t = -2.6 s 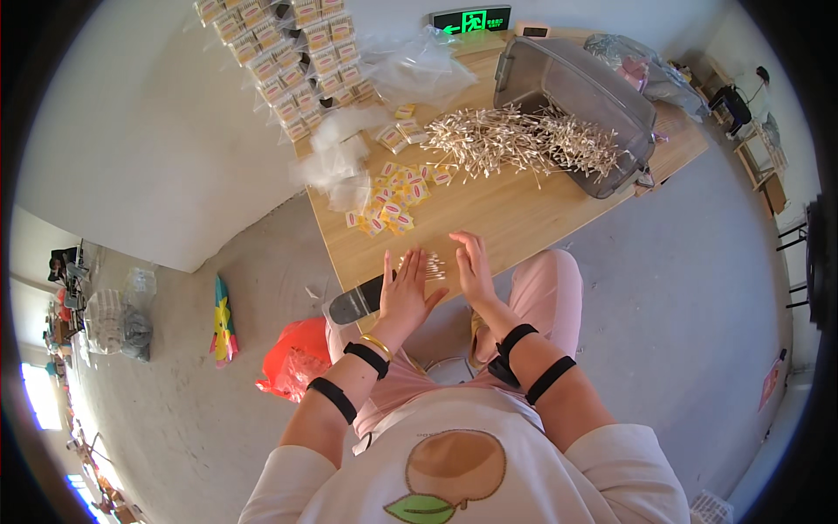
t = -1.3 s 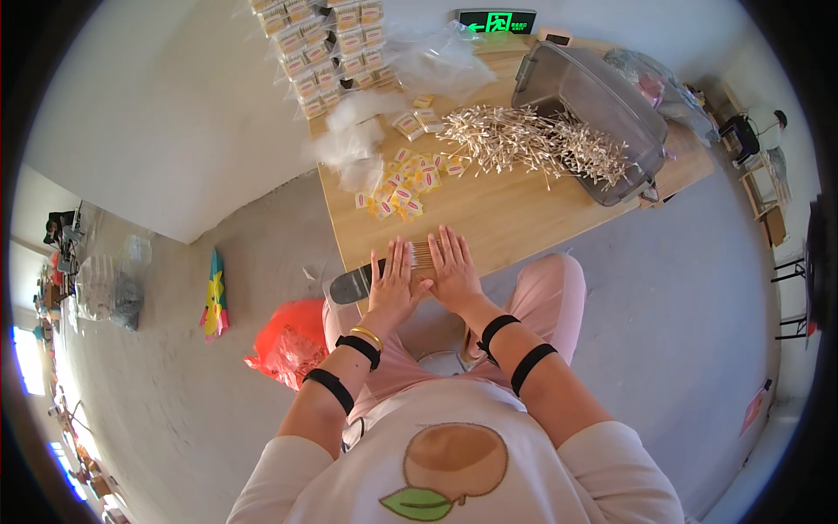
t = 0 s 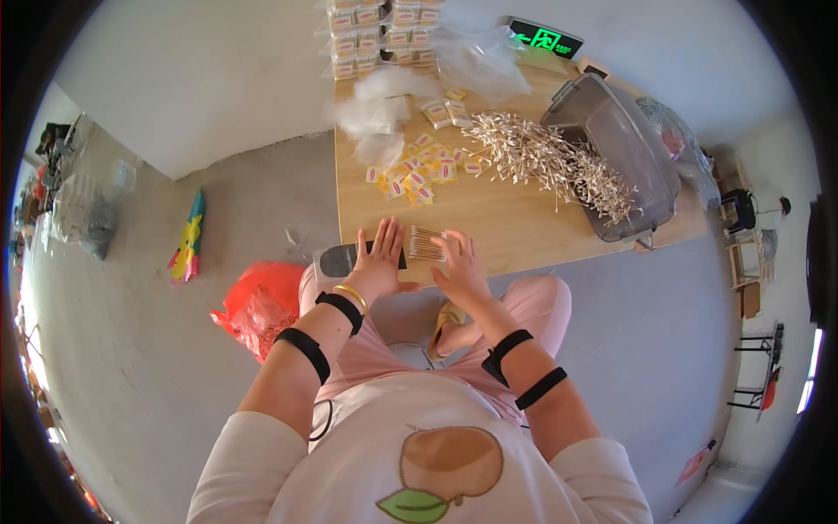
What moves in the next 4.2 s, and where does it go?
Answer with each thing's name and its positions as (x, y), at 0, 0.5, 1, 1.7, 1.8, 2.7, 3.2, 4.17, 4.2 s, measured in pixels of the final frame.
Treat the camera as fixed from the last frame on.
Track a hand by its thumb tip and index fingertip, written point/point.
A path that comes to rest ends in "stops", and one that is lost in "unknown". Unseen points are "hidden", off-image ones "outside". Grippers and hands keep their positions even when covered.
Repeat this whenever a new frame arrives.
right hand: (434, 271)/(434, 237) (432, 272)/(425, 256) (433, 264)/(429, 254) (435, 252)/(430, 245) (435, 251)/(430, 243) (440, 243)/(433, 235) (437, 244)/(426, 226) (424, 235)/(428, 230) (424, 235)/(428, 230)

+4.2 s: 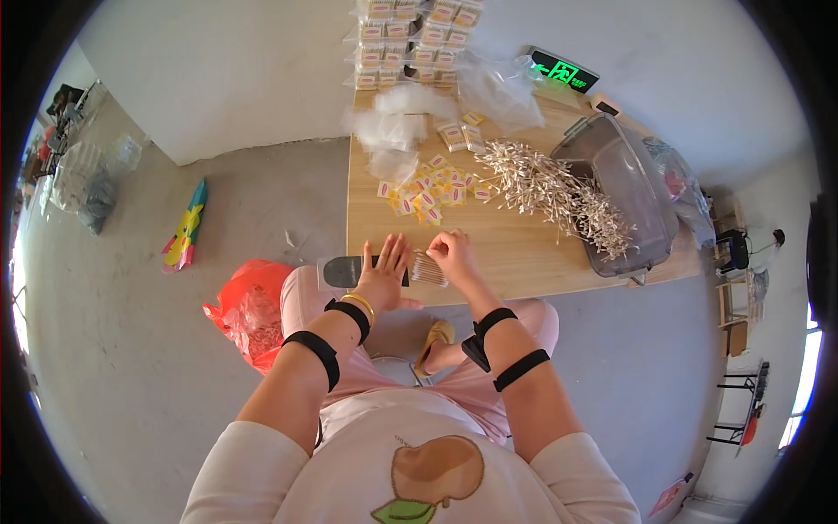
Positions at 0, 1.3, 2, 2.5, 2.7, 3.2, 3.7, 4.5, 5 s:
small yellow label card: hidden (438, 221) (435, 262) (425, 265) (422, 264) (426, 272) (431, 268) (427, 268) (415, 268)
right hand: (427, 254)/(432, 250) (437, 222)/(449, 218) (435, 273)/(458, 262) (421, 285)/(445, 249) (417, 284)/(438, 249) (419, 289)/(441, 250) (429, 284)/(448, 246) (422, 284)/(441, 247) (411, 289)/(434, 251)

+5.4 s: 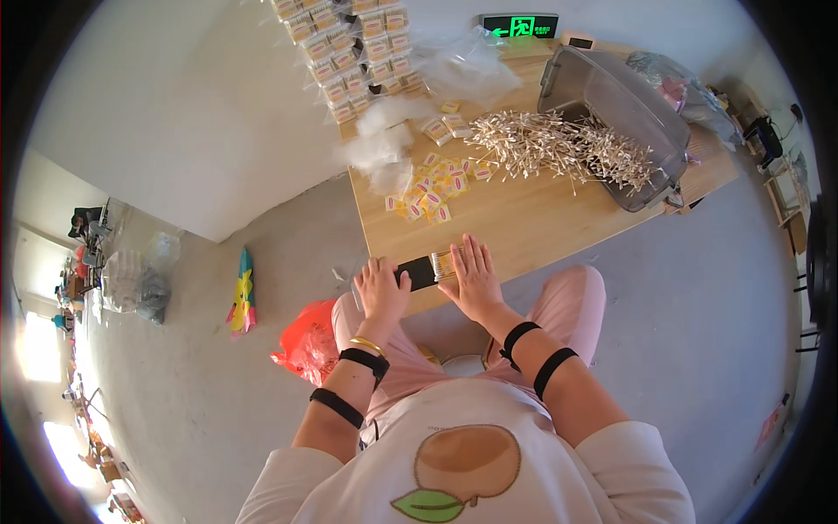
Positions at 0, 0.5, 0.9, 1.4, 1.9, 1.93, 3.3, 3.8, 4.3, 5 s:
bunch of cotton swabs: (448, 265) (408, 276) (400, 279) (392, 283) (383, 285) stops
small yellow label card: (446, 263) (407, 276) (400, 279) (391, 283) (382, 284) stops
bunch of cotton swabs: hidden hidden hidden hidden hidden hidden (508, 192) (496, 214) stops
left hand: (413, 276)/(393, 265) (391, 282)/(386, 284) (393, 280)/(387, 283) (373, 287)/(353, 281) (389, 287)/(375, 284) (388, 287)/(373, 284) unknown
right hand: (440, 287)/(455, 246) (406, 295)/(417, 252) (399, 302)/(407, 259) (405, 300)/(414, 254) (394, 305)/(401, 260) (396, 303)/(402, 258) (497, 223)/(492, 207) (510, 254)/(514, 243) (485, 261)/(490, 258) (471, 233)/(478, 226)

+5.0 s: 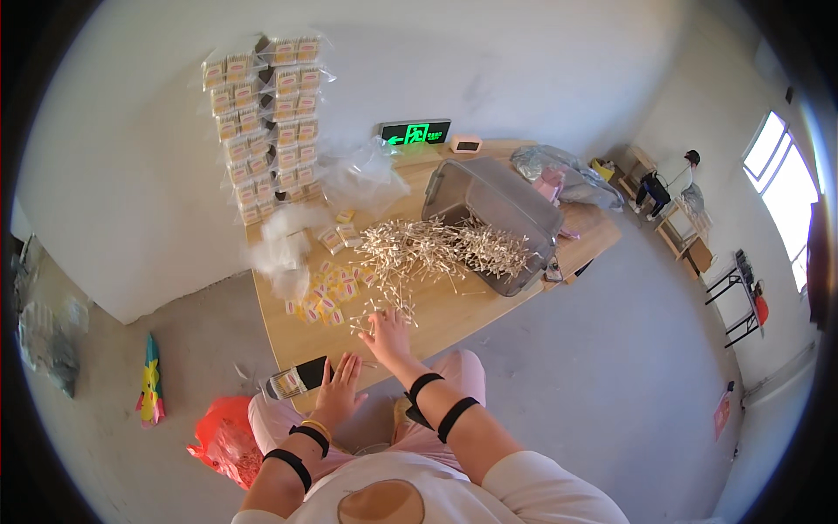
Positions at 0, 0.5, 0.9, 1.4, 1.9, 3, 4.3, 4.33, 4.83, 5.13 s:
bunch of cotton swabs: (386, 314) (387, 316) (371, 348) (372, 360) hidden (370, 363) (369, 356) stops
right hand: (367, 331)/(373, 325) (391, 322)/(395, 321) (379, 346)/(382, 344) (371, 326)/(375, 322) (357, 339)/(359, 335) (363, 324)/(369, 322) (371, 346)/(367, 342) (372, 346)/(368, 341) (405, 333)/(403, 330) (408, 335)/(410, 331)

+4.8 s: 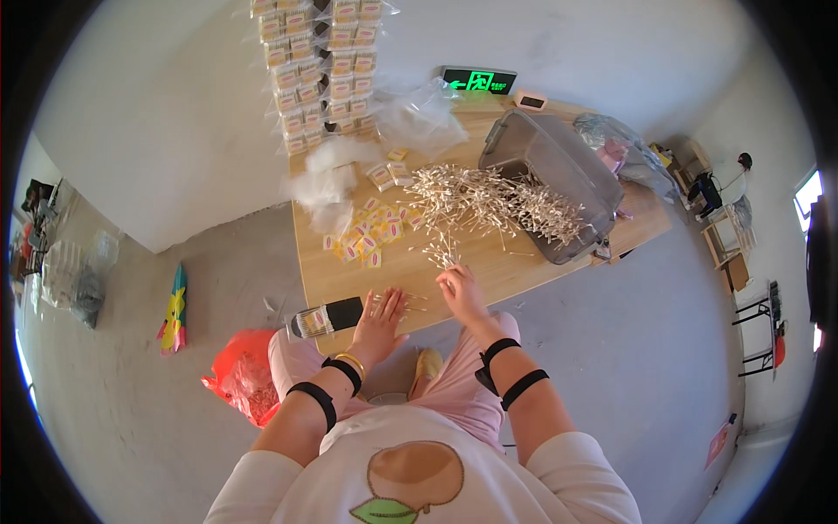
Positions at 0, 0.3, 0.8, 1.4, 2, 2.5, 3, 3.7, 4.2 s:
bunch of cotton swabs: (406, 304) (407, 303) (409, 305) (412, 306) (415, 302) (396, 303) (401, 306) (389, 306) (385, 304)
right hand: (444, 284)/(443, 281) (446, 286)/(449, 282) (449, 275)/(452, 271) (431, 268)/(433, 269) (433, 291)/(426, 280) (404, 290)/(397, 276) (421, 289)/(415, 275) (412, 306)/(415, 280) (390, 322)/(400, 284)

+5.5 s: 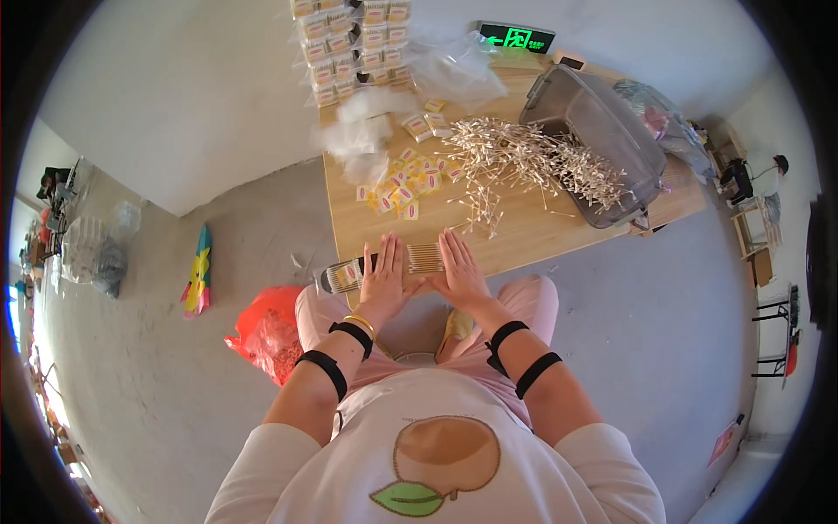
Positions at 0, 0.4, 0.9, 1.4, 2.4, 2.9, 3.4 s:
left hand: (425, 279)/(399, 238) (431, 279)/(404, 241) (418, 295)/(389, 249) unknown
right hand: (431, 277)/(445, 235) (419, 274)/(435, 235) (438, 281)/(437, 256) (436, 287)/(425, 270) (432, 267)/(428, 259) (435, 261)/(427, 256) (437, 257)/(429, 251)

